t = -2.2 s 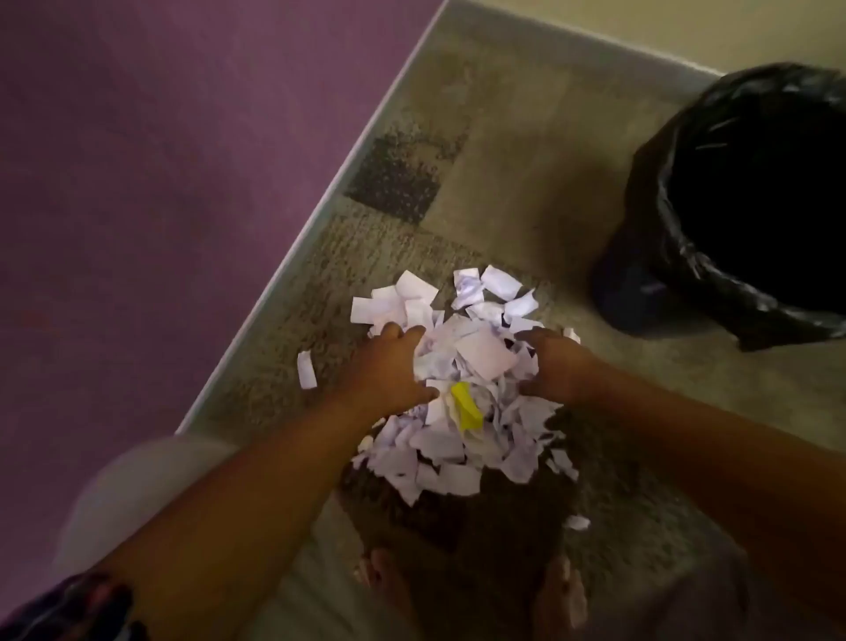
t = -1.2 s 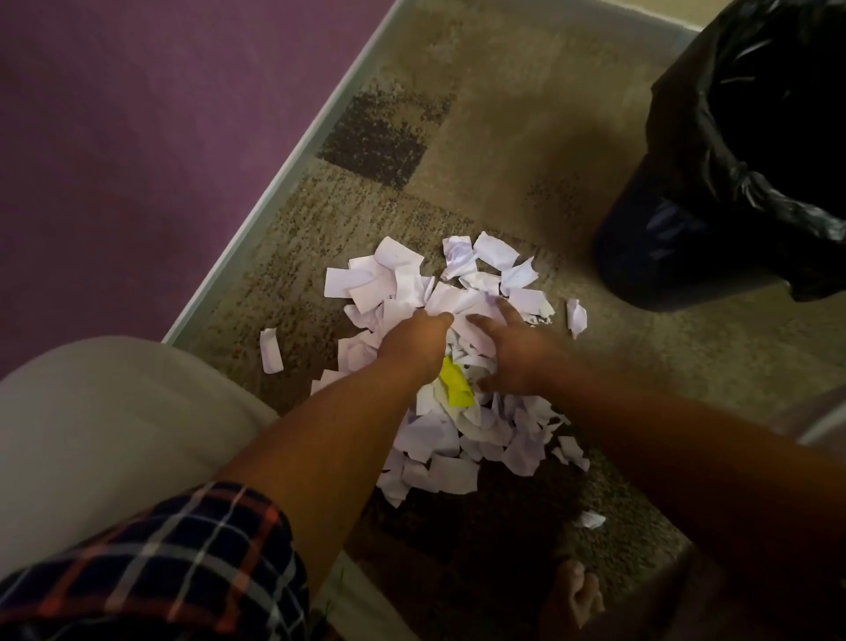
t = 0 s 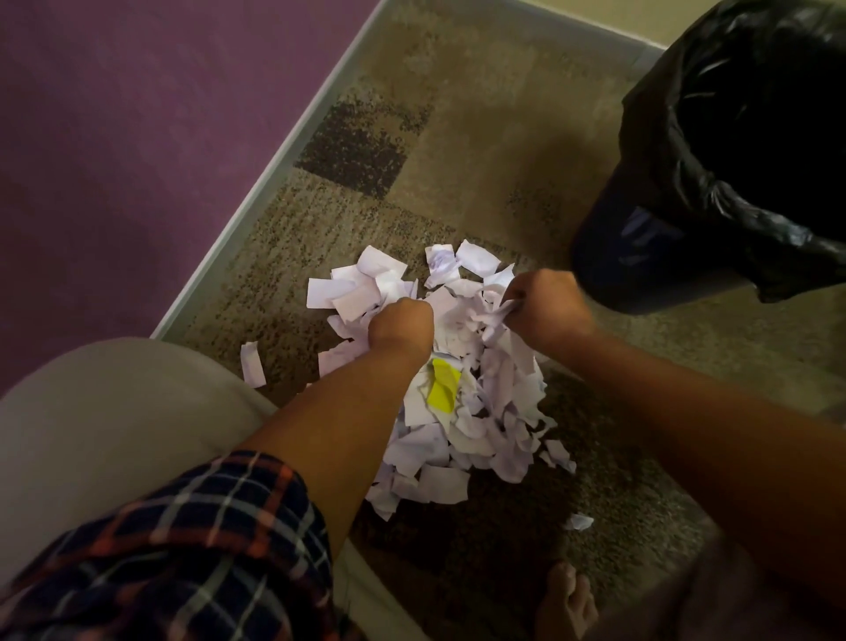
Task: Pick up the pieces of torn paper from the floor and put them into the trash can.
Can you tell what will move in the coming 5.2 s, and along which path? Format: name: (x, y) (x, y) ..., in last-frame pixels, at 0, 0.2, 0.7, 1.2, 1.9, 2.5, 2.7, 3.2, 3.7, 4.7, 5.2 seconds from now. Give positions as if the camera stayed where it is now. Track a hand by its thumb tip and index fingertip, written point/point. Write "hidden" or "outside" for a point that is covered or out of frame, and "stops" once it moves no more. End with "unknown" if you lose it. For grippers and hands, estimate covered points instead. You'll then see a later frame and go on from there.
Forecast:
bunch of torn white paper: (436, 315) (435, 302) (485, 182) outside (769, 142) hidden hidden hidden hidden hidden hidden
bunch of torn white paper: (496, 317) (507, 299) (620, 176) outside hidden hidden hidden hidden hidden hidden hidden
bunch of torn white paper: hidden hidden hidden hidden hidden (397, 304) (397, 304) (386, 321) (391, 295) outside (775, 174)
bunch of torn white paper: hidden hidden hidden hidden hidden (492, 340) (490, 345) (484, 361) (502, 311) outside (826, 192)
left hand: (411, 335)/(415, 325) (406, 309)/(408, 310) (460, 173)/(470, 183) outside (769, 15)/outside (434, 376)/(406, 298) (427, 348)/(379, 294) (376, 346)/(378, 330) (381, 306)/(381, 304) outside (761, 24)/(770, 7)
right hand: (514, 310)/(504, 304) (523, 289)/(514, 282) (629, 156)/(623, 148) outside outside (470, 370)/(498, 317) (468, 388)/(501, 316) (482, 376)/(492, 346) (500, 331)/(508, 323) outside outside

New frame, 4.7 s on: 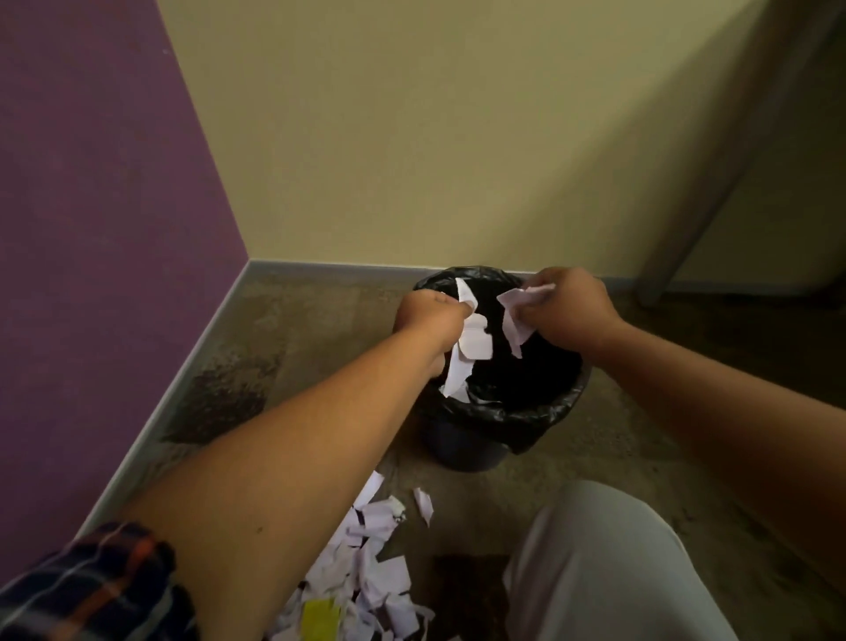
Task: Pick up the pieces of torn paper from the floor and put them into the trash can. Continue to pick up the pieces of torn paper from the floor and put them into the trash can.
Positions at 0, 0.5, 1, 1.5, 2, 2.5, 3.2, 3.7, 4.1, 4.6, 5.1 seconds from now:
bunch of torn white paper: (467, 341) (459, 388) hidden hidden hidden hidden hidden hidden hidden hidden hidden
bunch of torn white paper: (520, 313) (489, 391) hidden hidden hidden hidden hidden hidden hidden hidden hidden
bunch of yellow and white paper scraps: (319, 619) (319, 619) (319, 619) (321, 627) (299, 607) (272, 588) (314, 425) (464, 265) (464, 393) hidden hidden
bunch of torn white paper: hidden hidden (302, 617) (302, 617) (280, 640) (294, 604) (355, 449) (517, 281) (497, 393) hidden hidden
left hand: (471, 302)/(462, 308) (407, 321)/(407, 313) (303, 541)/(297, 518) (325, 640)/(302, 585) (279, 604)/(284, 566) (266, 595)/(263, 549) (309, 426)/(303, 375) (474, 264)/(453, 226) (452, 331)/(435, 315) (320, 555)/(296, 505) outside/(271, 570)
right hand: (512, 304)/(524, 309) (508, 331)/(485, 314) (339, 552)/(351, 515) outside/(346, 560) outside/(329, 575) (346, 590)/(340, 582) (387, 426)/(376, 421) (511, 276)/(516, 263) (500, 341)/(499, 314) (322, 551)/(330, 507) outside/(338, 572)

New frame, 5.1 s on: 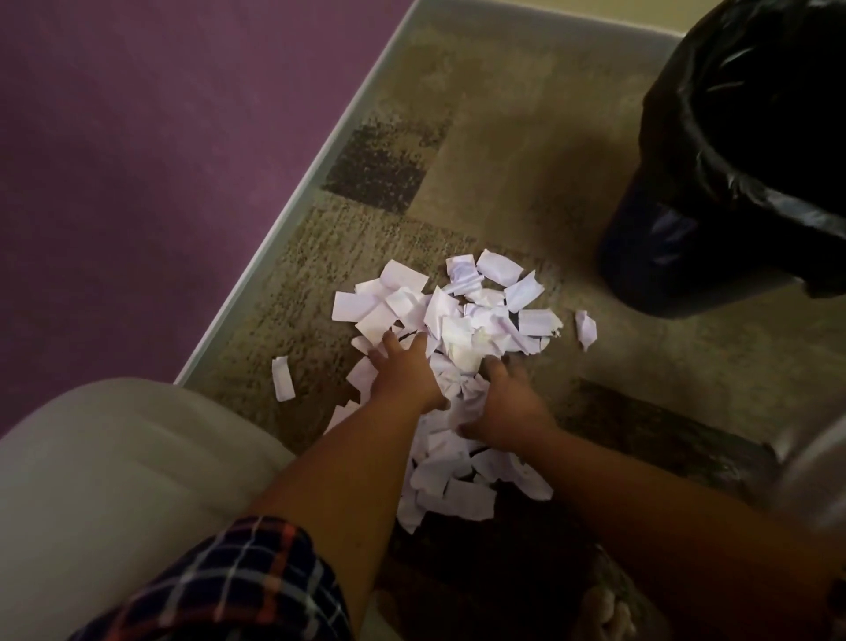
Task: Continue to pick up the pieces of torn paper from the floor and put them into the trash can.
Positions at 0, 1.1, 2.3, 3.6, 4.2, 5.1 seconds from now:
bunch of torn white paper: (370, 374) (387, 345) (748, 39) hidden hidden hidden
bunch of torn white paper: (468, 403) (443, 391) outside hidden hidden hidden
bunch of torn white paper: hidden hidden hidden (444, 423) (444, 423) (468, 406)
left hand: (453, 405)/(420, 336) (383, 358)/(371, 348) (726, 38)/(742, 14) (472, 338)/(470, 299) (394, 386)/(406, 321) (428, 351)/(418, 285)
right hand: (453, 431)/(484, 360) (443, 399)/(444, 375) outside (513, 278)/(520, 267) (438, 476)/(412, 395) (486, 403)/(468, 397)

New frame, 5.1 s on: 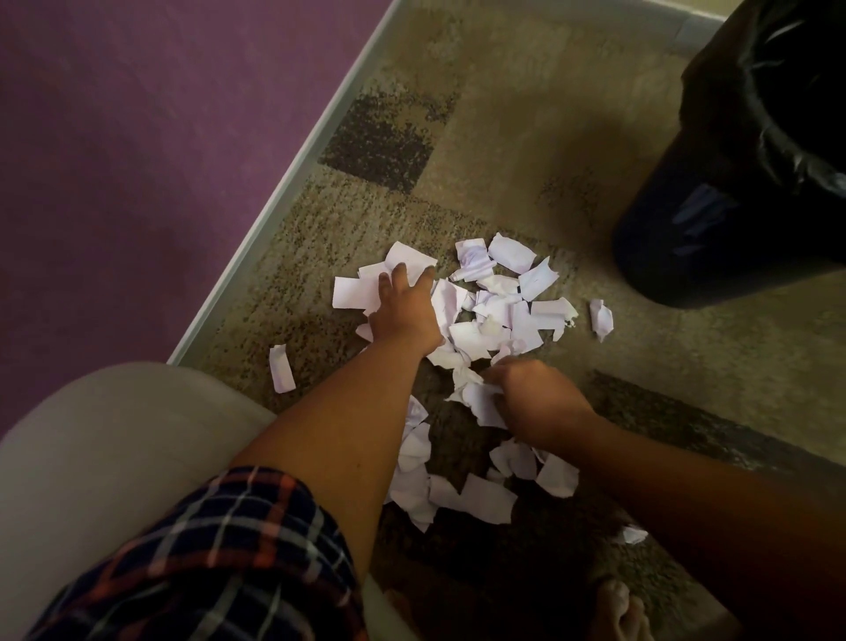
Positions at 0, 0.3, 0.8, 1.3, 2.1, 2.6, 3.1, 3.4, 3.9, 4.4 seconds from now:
bunch of torn white paper: (403, 291) (428, 288) (469, 259) (717, 46) outside outside hidden hidden hidden hidden
bunch of torn white paper: (482, 398) (498, 389) (556, 301) outside outside outside hidden hidden hidden hidden
bunch of torn white paper: hidden hidden (397, 420) (397, 420) (397, 420) (397, 420) (397, 420) (397, 420) (430, 413) (443, 395)
bunch of torn white paper: (535, 467) (535, 467) (535, 467) (535, 467) (535, 467) (535, 467) (535, 467) (535, 467) (535, 467) (523, 426)
left hand: (440, 340)/(429, 269) (432, 311)/(434, 287) (470, 274)/(449, 259) (725, 60)/(690, 72) outside (629, 136)/(605, 146) (410, 326)/(382, 288) (430, 417)/(347, 379) (414, 425)/(400, 401) (458, 401)/(423, 379)
right hand: (506, 395)/(485, 388) (515, 383)/(498, 367) (558, 287)/(551, 274) outside outside outside (479, 509)/(471, 482) (494, 422)/(512, 354) (497, 432)/(538, 368) (524, 412)/(539, 404)

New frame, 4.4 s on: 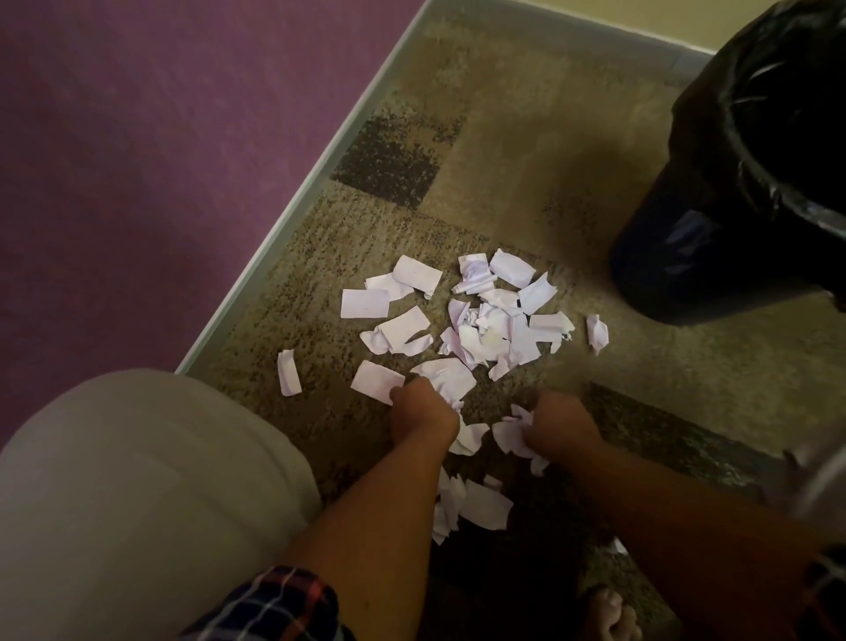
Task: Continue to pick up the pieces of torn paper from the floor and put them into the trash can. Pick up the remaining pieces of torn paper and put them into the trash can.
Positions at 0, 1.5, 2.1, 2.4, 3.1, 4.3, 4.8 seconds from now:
bunch of torn white paper: (443, 403) (483, 298) outside outside (837, 181) hidden hidden
bunch of torn white paper: (520, 435) (556, 313) outside outside outside hidden hidden
bunch of torn white paper: hidden (447, 488) (447, 488) (447, 488) (447, 488) (447, 488) (451, 417)
left hand: (457, 408)/(424, 387) (487, 286)/(474, 281) outside outside outside (541, 304)/(519, 297) (455, 328)/(449, 322)
right hand: (521, 422)/(536, 414) (532, 291)/(547, 271) outside outside outside (485, 431)/(482, 415) (435, 438)/(439, 431)

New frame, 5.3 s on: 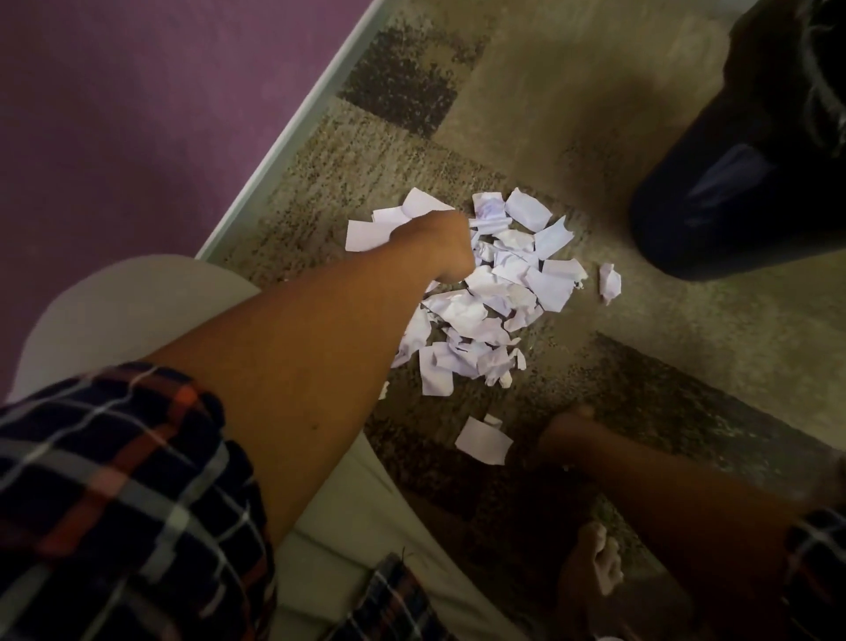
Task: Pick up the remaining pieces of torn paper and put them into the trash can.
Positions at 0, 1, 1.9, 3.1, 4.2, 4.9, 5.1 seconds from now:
bunch of torn white paper: (469, 346) (484, 312) (525, 260) outside outside hidden hidden
bunch of torn white paper: hidden (536, 276) (536, 276) (536, 276) (536, 276) (502, 269) (489, 283)
left hand: (453, 261)/(452, 260) (454, 349)/(478, 288) (492, 260)/(494, 247) outside (512, 213)/(487, 203) (460, 330)/(413, 249) (458, 321)/(424, 247)
right hand: (525, 451)/(566, 425) (483, 371)/(488, 294) (547, 269)/(543, 245) outside (620, 158)/(600, 158) (486, 296)/(520, 227) (477, 316)/(494, 255)

